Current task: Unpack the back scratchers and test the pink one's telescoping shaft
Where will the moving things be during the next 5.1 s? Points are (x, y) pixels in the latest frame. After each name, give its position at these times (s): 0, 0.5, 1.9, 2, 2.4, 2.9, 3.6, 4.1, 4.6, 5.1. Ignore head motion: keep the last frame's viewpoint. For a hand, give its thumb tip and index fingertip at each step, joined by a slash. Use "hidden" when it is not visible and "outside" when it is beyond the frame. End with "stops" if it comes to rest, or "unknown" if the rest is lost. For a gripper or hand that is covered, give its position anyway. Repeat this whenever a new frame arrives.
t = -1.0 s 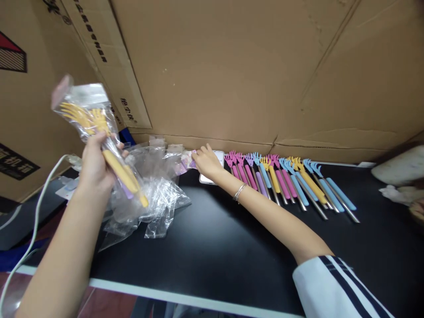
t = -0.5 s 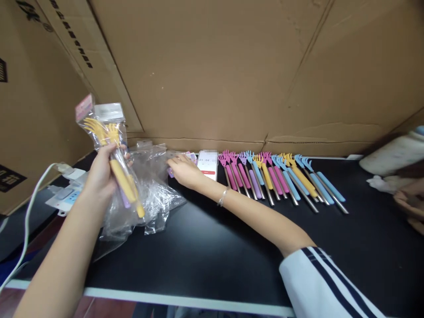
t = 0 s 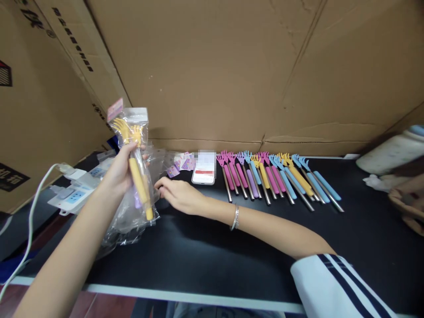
yellow back scratcher: (132, 159) (172, 175) (172, 161) (180, 165) (187, 181) (241, 195) (222, 217) (207, 234) (212, 221) (259, 203)
yellow back scratcher: (142, 170) (170, 203) (180, 202) stops
purple back scratcher: (136, 194) (164, 175) (171, 183) stops
yellow handle grip: (138, 181) (174, 191) (195, 182) (201, 185) (206, 197) (272, 206) (264, 222) (355, 230) (335, 185) (342, 187)
yellow handle grip: (147, 203) (169, 215) (183, 225) stops
purple handle grip: (136, 199) (165, 191) (173, 198) stops
clear plastic sleeve: (131, 157) (172, 175) (172, 162) (179, 166) (168, 166) (140, 153) (130, 216) stops
clear plastic sleeve: (141, 163) (167, 198) (199, 200) stops
clear plastic sleeve: hidden (162, 176) hidden hidden (173, 185) stops
small pink label card: (115, 110) (168, 139) (127, 120) (138, 123) (122, 129) (111, 134) (140, 201) stops
left hand: (139, 145)/(143, 149) (176, 157)/(172, 154) (173, 153)/(176, 148) (184, 157)/(182, 148) (145, 137)/(162, 131) (149, 153)/(134, 145) (242, 226)/(229, 219) (199, 243)/(190, 238) (212, 223)/(205, 218) (277, 210)/(277, 200)
right hand: (158, 189)/(154, 190) (171, 190)/(175, 174) (208, 200)/(212, 192) (209, 201)/(214, 192) (218, 209)/(217, 210) (290, 213)/(285, 220) (284, 230)/(285, 224) (388, 244)/(385, 242) (346, 192)/(350, 191) (295, 223)/(280, 206)

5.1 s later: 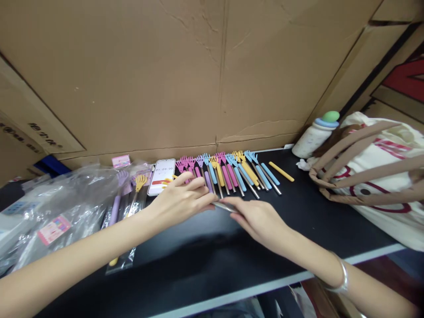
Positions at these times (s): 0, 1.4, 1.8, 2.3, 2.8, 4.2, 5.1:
yellow back scratcher: (205, 201) (269, 169) stops
yellow handle grip: (282, 171) (282, 171) (280, 171) (293, 171) stops
clear plastic sleeve: (40, 252) (40, 252) (36, 243) (30, 115) (69, 153) (53, 189) (1, 199)
small pink label card: (54, 230) hidden (80, 201) (118, 180) (161, 204) (157, 196) (155, 202)
left hand: (214, 204)/(216, 195) (100, 197)/(101, 187) (93, 199)/(95, 195) (125, 164)/(119, 154) (166, 188)/(170, 183) (156, 189)/(157, 184) (158, 194)/(155, 194)
right hand: (234, 212)/(223, 199) (277, 167)/(276, 165) (278, 165)/(277, 162) (187, 203)/(184, 178) (183, 201)/(176, 195) (178, 201)/(179, 199) (172, 202)/(176, 201)

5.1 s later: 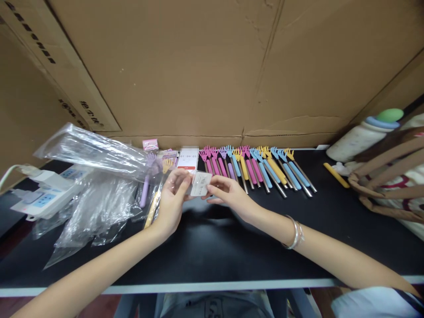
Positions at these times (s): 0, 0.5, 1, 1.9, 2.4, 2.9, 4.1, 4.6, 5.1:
yellow back scratcher: (158, 192) (158, 192) (158, 192) (159, 192) (153, 193) (145, 167) (267, 191) (207, 239) (198, 298)
yellow handle grip: (152, 212) (152, 212) (152, 212) (153, 219) (167, 223) (170, 185) (298, 200) (244, 240) (247, 298)
clear plastic sleeve: (109, 155) (14, 146) (86, 204) (86, 208) stops
clear plastic sleeve: (158, 197) (158, 197) (158, 197) (160, 198) (158, 198) (140, 164) (125, 200) (142, 200) (142, 200)
small pink label card: (201, 184) (207, 150) hidden hidden hidden hidden hidden hidden hidden
small purple label card: hidden hidden hidden hidden (125, 145) (81, 122) (120, 145) (138, 157) (138, 157)
left hand: (193, 178)/(188, 178) (86, 140)/(88, 136) (101, 173)/(116, 170) (138, 186)/(151, 181) (147, 171)/(160, 177) (146, 159)/(149, 152) (111, 158)/(93, 165) (225, 238)/(210, 240) unknown
right hand: (205, 187)/(207, 188) (211, 155)/(213, 156) (174, 141)/(173, 145) (154, 203)/(156, 206) (157, 206)/(153, 207) (181, 195)/(181, 189) (299, 204)/(295, 201) (249, 246)/(253, 238) (264, 313)/(264, 283)

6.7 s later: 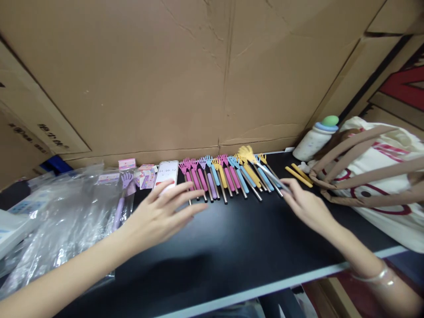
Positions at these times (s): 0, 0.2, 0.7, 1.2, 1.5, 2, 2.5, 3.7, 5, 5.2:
yellow back scratcher: (265, 170) (286, 169) (278, 174) stops
yellow handle grip: (298, 177) (294, 175) (288, 171) (278, 177) stops
yellow handle grip: (302, 173) (302, 173) (302, 173) (289, 171) (281, 171) (287, 173) (294, 175) stops
clear plastic sleeve: (101, 225) (101, 225) (101, 225) (101, 225) (101, 225) (101, 225) (107, 238) (140, 272) (115, 301) (118, 298)
small purple label card: (108, 178) (108, 178) (108, 178) (108, 178) (108, 178) (108, 178) (115, 161) (182, 207) (175, 212) (174, 212)
left hand: (191, 213)/(205, 205) (159, 207)/(170, 199) (131, 213)/(138, 208) (121, 215)/(130, 210) (100, 214)/(108, 206) (85, 209)/(77, 206) (115, 194)/(110, 203) (175, 209)/(169, 215) (169, 215)/(162, 221) (169, 214)/(162, 221)
right hand: (282, 190)/(279, 184) (296, 181)/(300, 182) (292, 173)/(294, 172) (294, 169)/(295, 170) (284, 170)/(285, 171) (267, 169)/(267, 168) (229, 178)/(229, 182) (185, 195)/(182, 203) (186, 202)/(182, 206) (186, 207)/(182, 207)

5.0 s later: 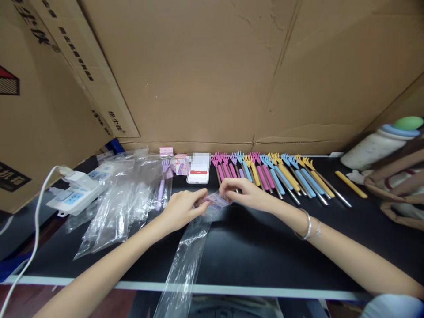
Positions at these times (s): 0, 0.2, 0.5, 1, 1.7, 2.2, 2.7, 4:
purple back scratcher: (163, 183) (163, 183) (163, 183) (163, 183) (162, 184) (169, 167) (178, 168) (221, 200)
purple handle grip: (160, 195) (160, 195) (160, 195) (160, 195) (160, 198) (182, 180) (200, 181) (245, 209)
clear plastic sleeve: (187, 261) (187, 260) (161, 254) (97, 200) (118, 204) stops
clear plastic sleeve: (163, 185) (163, 185) (163, 185) (163, 185) (162, 187) (171, 167) (174, 167) (193, 191)
small purple label card: (217, 201) (215, 200) (215, 193) (191, 157) (179, 161) hidden hidden hidden
left hand: (208, 203)/(201, 207) (208, 202)/(201, 207) (209, 198)/(200, 202) (117, 143)/(113, 150) (144, 190)/(151, 185) (152, 171)/(163, 171) (174, 163)/(175, 160) (168, 172)/(181, 167)
right hand: (226, 193)/(222, 197) (225, 198)/(221, 197) (222, 189)/(221, 189) (196, 156)/(195, 151) (160, 194)/(162, 195) (184, 166)/(181, 173) (231, 194)/(230, 190) (259, 212)/(253, 214)

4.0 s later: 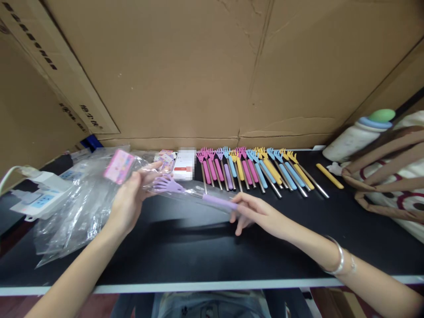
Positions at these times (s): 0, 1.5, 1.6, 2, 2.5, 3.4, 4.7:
purple back scratcher: (199, 195) (210, 237) (153, 195) (186, 194) (228, 184) hidden (304, 167)
yellow handle grip: (329, 176) (329, 176) (329, 176) (329, 176) (318, 178) stops
purple handle grip: (224, 203) (285, 244) (374, 193) (340, 162) (330, 158) hidden (314, 173)
clear plastic sleeve: (172, 187) (208, 236) (208, 236) (208, 236) (208, 236) (208, 236) (213, 227)
left hand: (138, 168)/(157, 163) (185, 228)/(179, 235) (151, 204)/(151, 204) (176, 198)/(177, 193) (217, 185)/(216, 182) (202, 184)/(211, 178) (166, 206)/(158, 203)
right hand: (236, 206)/(232, 208) (306, 247)/(310, 245) (372, 208)/(373, 215) (344, 170)/(350, 178) (327, 166)/(321, 168) unknown

